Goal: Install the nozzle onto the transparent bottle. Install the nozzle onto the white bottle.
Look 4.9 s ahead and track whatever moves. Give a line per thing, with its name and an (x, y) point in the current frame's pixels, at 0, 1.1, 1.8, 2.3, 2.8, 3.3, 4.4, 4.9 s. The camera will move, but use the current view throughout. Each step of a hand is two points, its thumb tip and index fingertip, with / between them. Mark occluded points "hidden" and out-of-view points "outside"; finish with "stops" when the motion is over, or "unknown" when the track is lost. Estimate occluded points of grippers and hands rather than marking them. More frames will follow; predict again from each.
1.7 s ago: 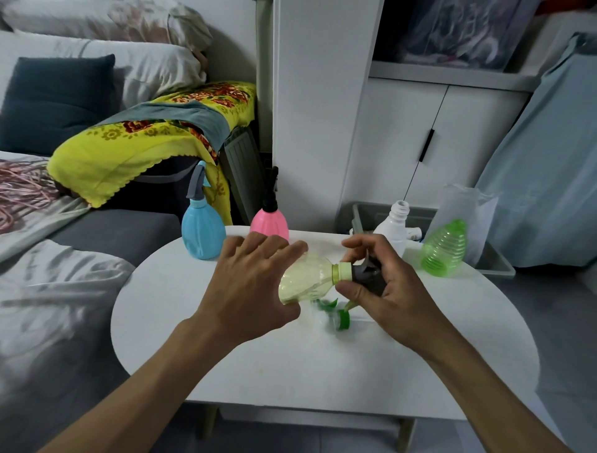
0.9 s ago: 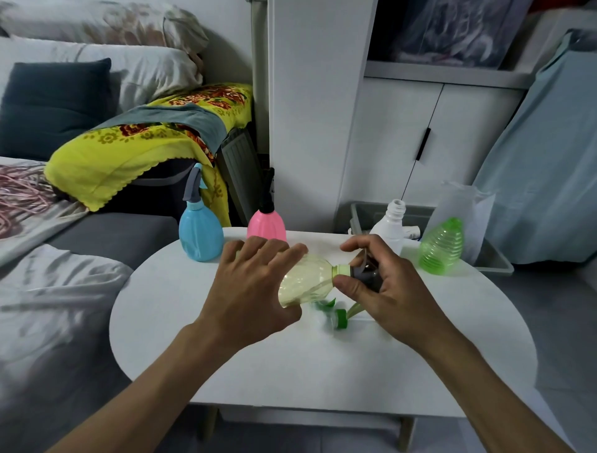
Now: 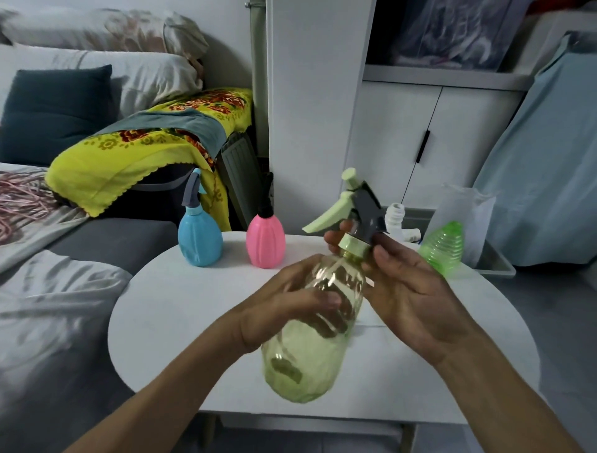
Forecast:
transparent yellowish bottle: (312, 332) (322, 349) (336, 330) (349, 293) (329, 250) (321, 239) (329, 240) (329, 240)
grey and pale yellow spray nozzle: (359, 207) (383, 242) (391, 240) (395, 229) (349, 183) (330, 189) (335, 189) (335, 189)
left hand: (339, 302)/(359, 277) (355, 364)/(350, 319) (373, 344)/(356, 282) (370, 333)/(339, 276) (325, 286)/(307, 246) (279, 290)/(283, 266) (308, 299)/(312, 271) (307, 296)/(311, 268)
right hand: (367, 248)/(340, 232) (340, 259)/(364, 284) (343, 251)/(360, 271) (343, 232)/(349, 244) (311, 240)/(339, 223) (310, 235)/(335, 217) (389, 256)/(405, 260) (386, 220)/(396, 216)

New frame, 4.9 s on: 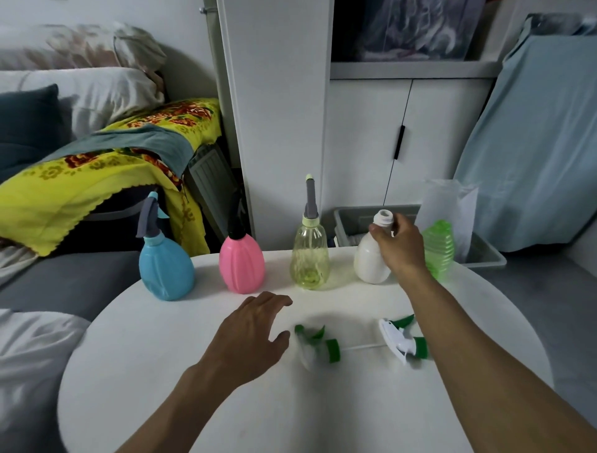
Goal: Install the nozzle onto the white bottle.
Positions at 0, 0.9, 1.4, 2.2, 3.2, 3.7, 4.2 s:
white bottle: (373, 252) (250, 363) (247, 323) (243, 328) (237, 373) (235, 376) (227, 376)
translucent and green spray nozzle: (315, 346) (315, 346) (310, 309) (459, 206) (346, 282) (341, 292) (339, 315)
left hand: (291, 327)/(293, 292) (303, 349)/(267, 287) (288, 339)/(256, 279) (274, 341)/(248, 282) (271, 369)/(264, 295) (261, 375)/(261, 303) (253, 375)/(256, 301)
right hand: (371, 227)/(380, 221) (340, 350)/(322, 316) (309, 324)/(310, 306) (434, 215)/(426, 208) (303, 319)/(360, 211) (326, 322)/(336, 258) (316, 338)/(320, 309)

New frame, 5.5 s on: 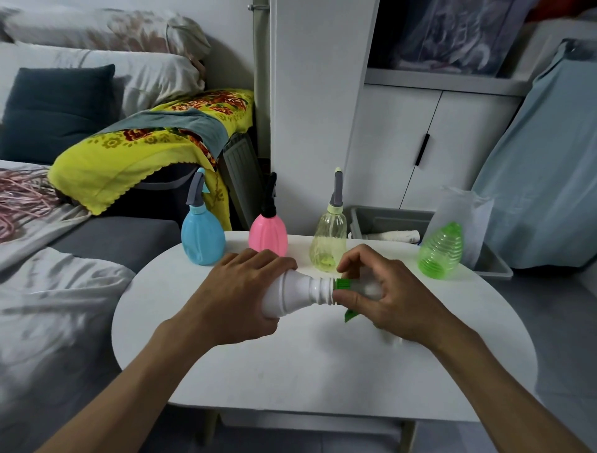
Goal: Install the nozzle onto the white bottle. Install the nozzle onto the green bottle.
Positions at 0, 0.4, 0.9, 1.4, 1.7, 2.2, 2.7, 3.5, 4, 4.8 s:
white bottle: (287, 293) (292, 295) (292, 294) (309, 293) (330, 316) (351, 287) (348, 332) (371, 318) (357, 268) (393, 239)
translucent and green spray nozzle: (362, 291) (369, 296) (368, 294) (381, 259) (389, 201) (398, 192) (421, 224) (428, 221) (404, 198) (407, 196)
left hand: (278, 325)/(294, 270) (281, 327)/(298, 271) (282, 326)/(298, 270) (311, 326)/(311, 271) (333, 302)/(366, 316) (366, 304)/(356, 268) (352, 339)/(371, 320) (381, 329)/(373, 301) (360, 297)/(332, 253) (323, 286)/(319, 264)
right hand: (333, 296)/(341, 272) (336, 293)/(342, 270) (337, 295)/(342, 268) (395, 230)/(364, 240) (376, 235)/(339, 220) (386, 221)/(365, 216) (369, 256)/(386, 270) (370, 248)/(388, 260) (354, 246)/(363, 237) (373, 238)/(395, 232)

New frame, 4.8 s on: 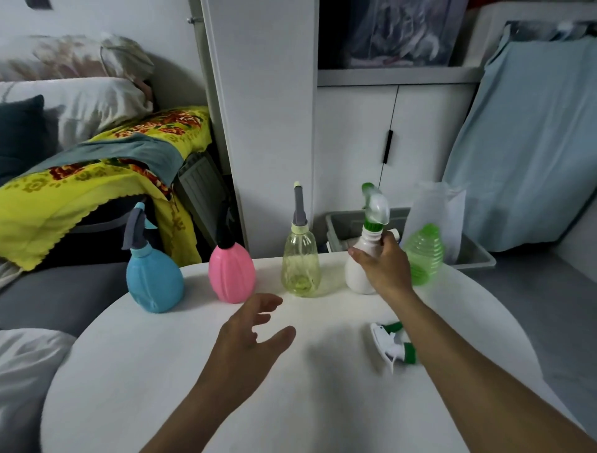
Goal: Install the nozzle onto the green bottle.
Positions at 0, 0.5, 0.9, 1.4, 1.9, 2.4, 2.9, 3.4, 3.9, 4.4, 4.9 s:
green ribbed bottle: (423, 254) (423, 254) (460, 245) (318, 353) (289, 329) (299, 336) (314, 337) (294, 357) (271, 364) (281, 354) (285, 353)
white and green spray nozzle: (390, 343) (390, 343) (390, 343) (390, 343) (388, 313) (505, 212) (386, 275) (369, 318) (359, 330) (378, 321) (380, 329)
left hand: (292, 328)/(284, 301) (298, 338)/(294, 313) (301, 331)/(297, 305) (350, 394)/(309, 294) (317, 371)/(282, 287) (318, 368)/(290, 289) (320, 369)/(304, 289) (293, 389)/(299, 297) (276, 394)/(292, 299) (279, 382)/(294, 289) (279, 376)/(299, 289)
right hand: (347, 253)/(370, 242) (417, 245)/(461, 227) (433, 236)/(471, 221) (347, 340)/(339, 292) (392, 322)/(390, 313) (490, 231)/(476, 216) (364, 298)/(358, 286) (347, 341)/(340, 306) (336, 355)/(328, 330) (342, 345)/(343, 304) (343, 341)/(346, 299)

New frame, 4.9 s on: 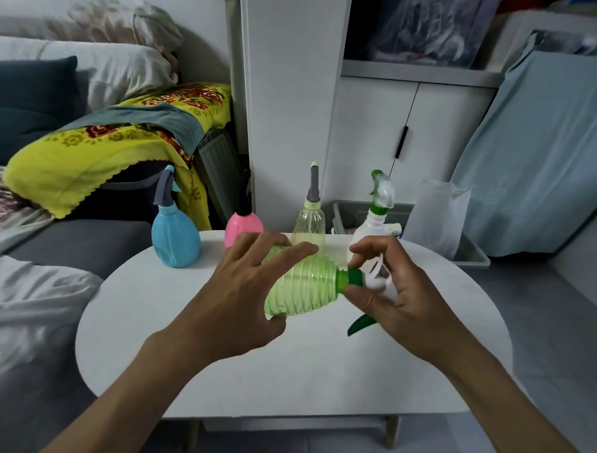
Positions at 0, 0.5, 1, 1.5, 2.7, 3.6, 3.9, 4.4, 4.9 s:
green ribbed bottle: (300, 284) (300, 285) (304, 285) (309, 292) (343, 307) (430, 238) (437, 235) (426, 249) (425, 248)
white and green spray nozzle: (376, 285) (377, 289) (378, 292) (386, 299) (403, 204) (480, 173) (463, 188) (442, 207) (441, 206)
left hand: (286, 318)/(312, 247) (283, 316)/(312, 248) (286, 316)/(316, 250) (306, 331)/(320, 251) (334, 292)/(369, 303) (308, 273)/(318, 283) (298, 271)/(312, 281) (299, 273)/(314, 283) (310, 270)/(320, 279)
right hand: (345, 287)/(351, 256) (344, 284)/(350, 255) (345, 281)/(353, 251) (376, 250)/(365, 246) (407, 229)/(379, 219) (406, 232)/(448, 204) (419, 236)/(453, 212) (414, 253)/(439, 226) (415, 268)/(460, 237)

